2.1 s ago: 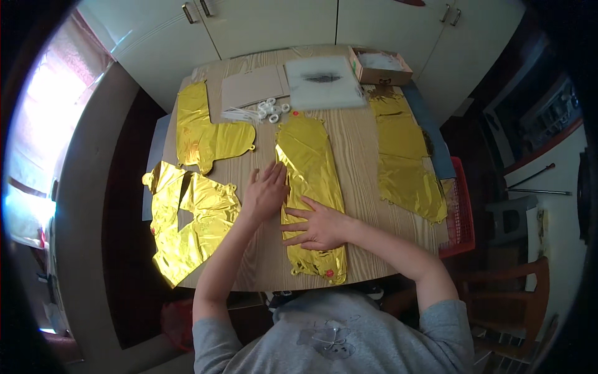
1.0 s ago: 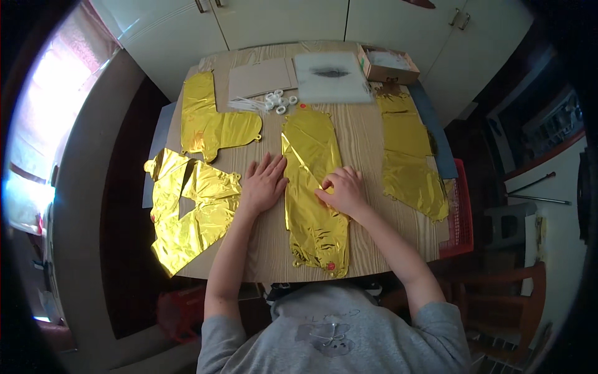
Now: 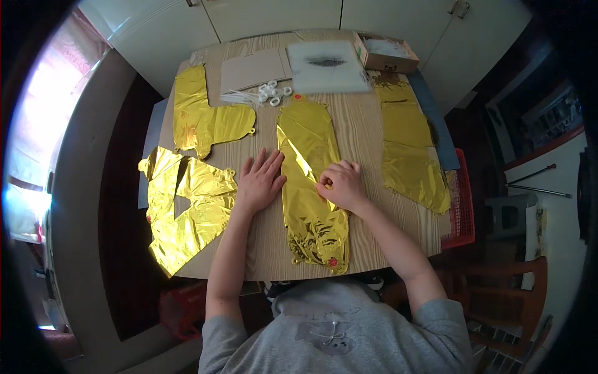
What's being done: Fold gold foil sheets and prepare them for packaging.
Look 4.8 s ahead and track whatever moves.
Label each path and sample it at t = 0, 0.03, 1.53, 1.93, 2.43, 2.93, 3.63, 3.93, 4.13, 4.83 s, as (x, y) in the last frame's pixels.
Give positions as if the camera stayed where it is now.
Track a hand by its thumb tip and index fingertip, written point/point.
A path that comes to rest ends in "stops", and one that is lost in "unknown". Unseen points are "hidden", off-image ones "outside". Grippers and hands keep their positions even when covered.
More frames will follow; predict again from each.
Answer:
left hand: (283, 177)/(280, 154) (283, 177)/(280, 154) (284, 167)/(280, 148) (281, 151)/(277, 132) (280, 179)/(278, 126) (280, 182)/(277, 126) (282, 182)/(278, 126) (281, 182)/(278, 126) (281, 182)/(277, 127) (281, 190)/(275, 132)
right hand: (320, 185)/(327, 184) (320, 185)/(327, 184) (316, 189)/(308, 185) (316, 190)/(309, 186) (316, 190)/(309, 186) (298, 188)/(285, 184) (306, 205)/(288, 210) (304, 215)/(288, 221) (305, 220)/(288, 227) (342, 198)/(333, 187)

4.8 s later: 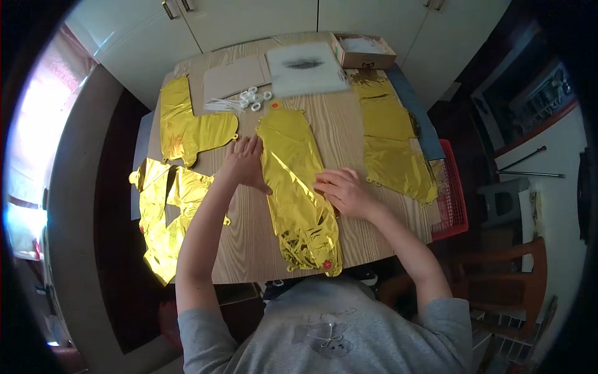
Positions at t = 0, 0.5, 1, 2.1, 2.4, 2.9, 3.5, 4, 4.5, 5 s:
cardboard backing sheet with hang slot: (235, 77) (235, 77) (235, 77) (235, 77) (235, 77) (235, 77) (236, 79) (231, 78) (207, 45) (308, 192)
right hand: (326, 195)/(317, 185) (343, 278)/(340, 276) (348, 273)/(346, 272) (349, 271)/(346, 269) (350, 272)/(347, 270) (346, 286)/(346, 271) (347, 277)/(349, 261) (345, 278)/(346, 261) (352, 242)/(357, 225) (351, 202)/(366, 165)

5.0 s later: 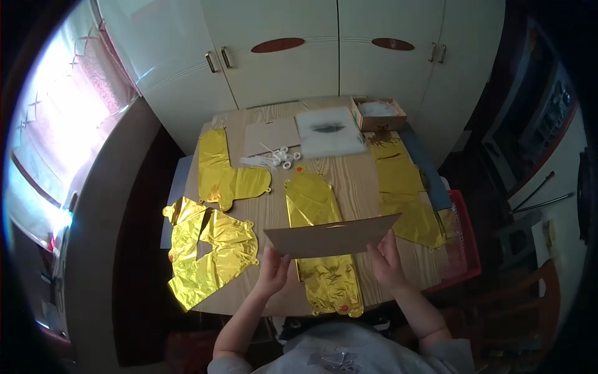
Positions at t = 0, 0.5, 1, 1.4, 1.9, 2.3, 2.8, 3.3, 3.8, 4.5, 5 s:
cardboard backing sheet with hang slot: (330, 238) (336, 254) (338, 248) (337, 249) (337, 255) (336, 255) (336, 254) (326, 258) (326, 263) (331, 258) (348, 262)
left hand: (289, 256)/(285, 243) (295, 252)/(291, 237) (291, 252)/(294, 248) (289, 252)/(291, 246) (282, 261)/(280, 256) (280, 262)/(277, 257) (278, 260)/(277, 256) (275, 259)/(274, 253) (278, 263)/(272, 248) (276, 261)/(272, 255) (279, 274)/(276, 270)
right hand: (366, 246)/(379, 215) (368, 254)/(397, 226) (369, 259)/(390, 231) (369, 262)/(381, 238) (376, 277)/(390, 254) (375, 279)/(387, 256) (376, 278)/(388, 257) (365, 269)/(367, 264) (368, 274)/(373, 268) (370, 275)/(375, 270) (371, 282)/(391, 264)

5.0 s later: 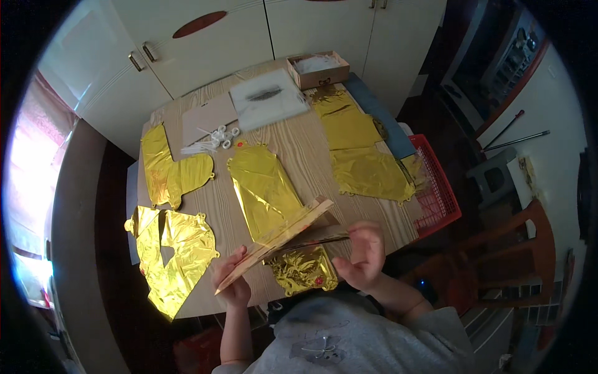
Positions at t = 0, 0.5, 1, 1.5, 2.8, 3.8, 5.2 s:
cardboard backing sheet with hang slot: (292, 247) (289, 261) (281, 249) (282, 247) (273, 250) (337, 212) (336, 205)
bunch of cardboard sheets: (278, 240) (280, 238) (278, 216) (265, 213) (259, 209) (194, 107) (205, 114)
left hand: (236, 266)/(233, 262) (235, 266)/(234, 263) (229, 262)/(228, 250) (217, 255)/(217, 252) (212, 255)/(209, 252) (171, 125)/(167, 125) (200, 147)/(207, 138)
right hand: (331, 259)/(349, 235) (326, 261)/(334, 251) (335, 235)/(336, 228) (334, 232)/(335, 226) (321, 239)/(329, 236) (387, 215)/(382, 206) (380, 214)/(376, 202)

